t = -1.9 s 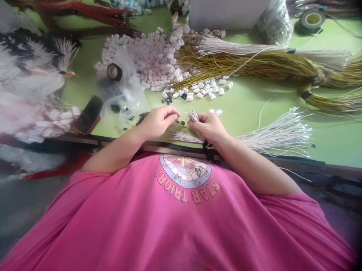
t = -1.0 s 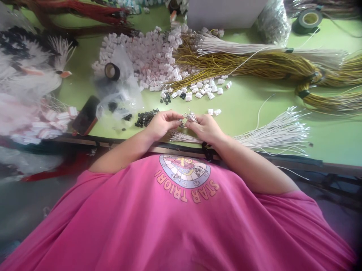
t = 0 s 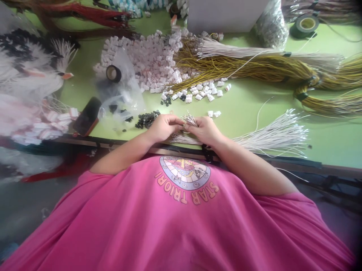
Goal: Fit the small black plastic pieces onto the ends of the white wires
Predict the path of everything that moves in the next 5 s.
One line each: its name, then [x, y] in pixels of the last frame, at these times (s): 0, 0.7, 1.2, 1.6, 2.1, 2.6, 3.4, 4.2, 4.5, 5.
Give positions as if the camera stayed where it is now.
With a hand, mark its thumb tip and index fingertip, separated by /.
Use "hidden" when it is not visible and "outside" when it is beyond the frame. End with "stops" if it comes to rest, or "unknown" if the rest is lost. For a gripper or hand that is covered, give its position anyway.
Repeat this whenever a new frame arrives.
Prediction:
small black plastic piece: hidden [169, 102] [182, 120] [184, 121] [185, 123] hidden hidden hidden hidden hidden
small black plastic piece: hidden hidden hidden hidden hidden [168, 103] [180, 117] [183, 121] [184, 123] [186, 125]
left hand: [185, 128]/[185, 125] [168, 106]/[168, 109] [184, 121]/[181, 121] [184, 126]/[183, 122] [186, 128]/[185, 125] [166, 106]/[168, 102] [180, 123]/[180, 118] [183, 124]/[183, 121] [183, 126]/[183, 123] [185, 127]/[187, 126]

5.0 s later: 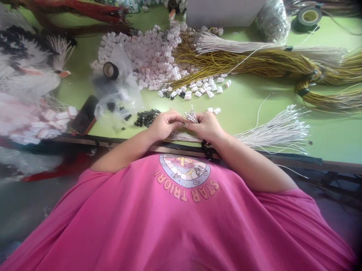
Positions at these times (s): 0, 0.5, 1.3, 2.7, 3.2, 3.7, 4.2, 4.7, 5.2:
bundle of white wires: [193, 118] [200, 112] [194, 117] stops
small black plastic piece: hidden hidden hidden hidden [174, 96] [181, 117] stops
left hand: [184, 124]/[186, 123] [178, 120]/[181, 118] [179, 127]/[180, 126] [180, 124]/[181, 122] [172, 101]/[174, 101] [181, 120]/[179, 118] [182, 124]/[180, 118] [183, 123]/[181, 119] [177, 122]/[177, 118]
right hand: [186, 125]/[192, 128] [193, 118]/[191, 117] [187, 126]/[190, 127] [186, 124]/[189, 125] [189, 124]/[190, 125] [188, 124]/[193, 127] [186, 122]/[192, 127] [186, 121]/[189, 126] [186, 121]/[188, 125]

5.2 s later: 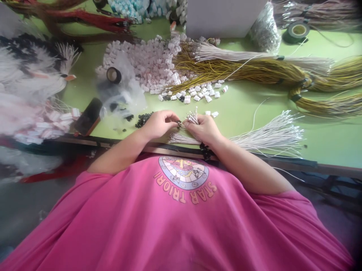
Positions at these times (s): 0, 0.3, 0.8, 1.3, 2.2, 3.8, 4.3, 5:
small black plastic piece: hidden hidden hidden hidden hidden [180, 100] [180, 120] [182, 122]
left hand: [177, 124]/[177, 121] [169, 117]/[171, 116] [171, 118]/[173, 118] [182, 123]/[180, 119] [182, 125]/[183, 120] [176, 102]/[178, 104] [182, 123]/[179, 122] [180, 125]/[182, 123]

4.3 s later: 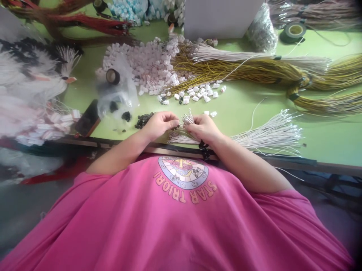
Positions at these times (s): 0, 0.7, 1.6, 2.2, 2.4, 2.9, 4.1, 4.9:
small black plastic piece: hidden hidden [179, 100] [178, 112] [179, 120] stops
left hand: [180, 123]/[178, 122] [179, 125]/[181, 123] [177, 109]/[180, 106] [177, 114]/[178, 115] [180, 124]/[179, 122] stops

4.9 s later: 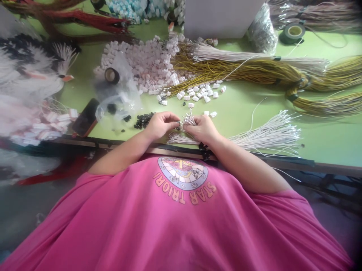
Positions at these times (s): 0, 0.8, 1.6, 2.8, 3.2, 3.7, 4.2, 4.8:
small black plastic piece: hidden hidden [185, 102] [180, 121] [181, 122] hidden hidden hidden
left hand: [181, 125]/[179, 122] [182, 126]/[180, 123] [184, 107]/[186, 103] [181, 125]/[179, 121] [182, 126]/[180, 122] [165, 113]/[168, 110] [162, 105]/[164, 105] [180, 126]/[179, 122]

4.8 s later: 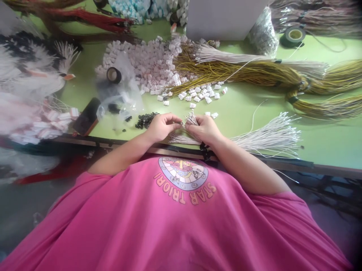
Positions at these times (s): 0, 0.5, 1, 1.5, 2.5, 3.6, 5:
left hand: [182, 126]/[181, 122] [185, 129]/[185, 126] [163, 100]/[166, 98] [166, 105]/[168, 102] [183, 124]/[183, 120] [185, 126]/[186, 123] unknown

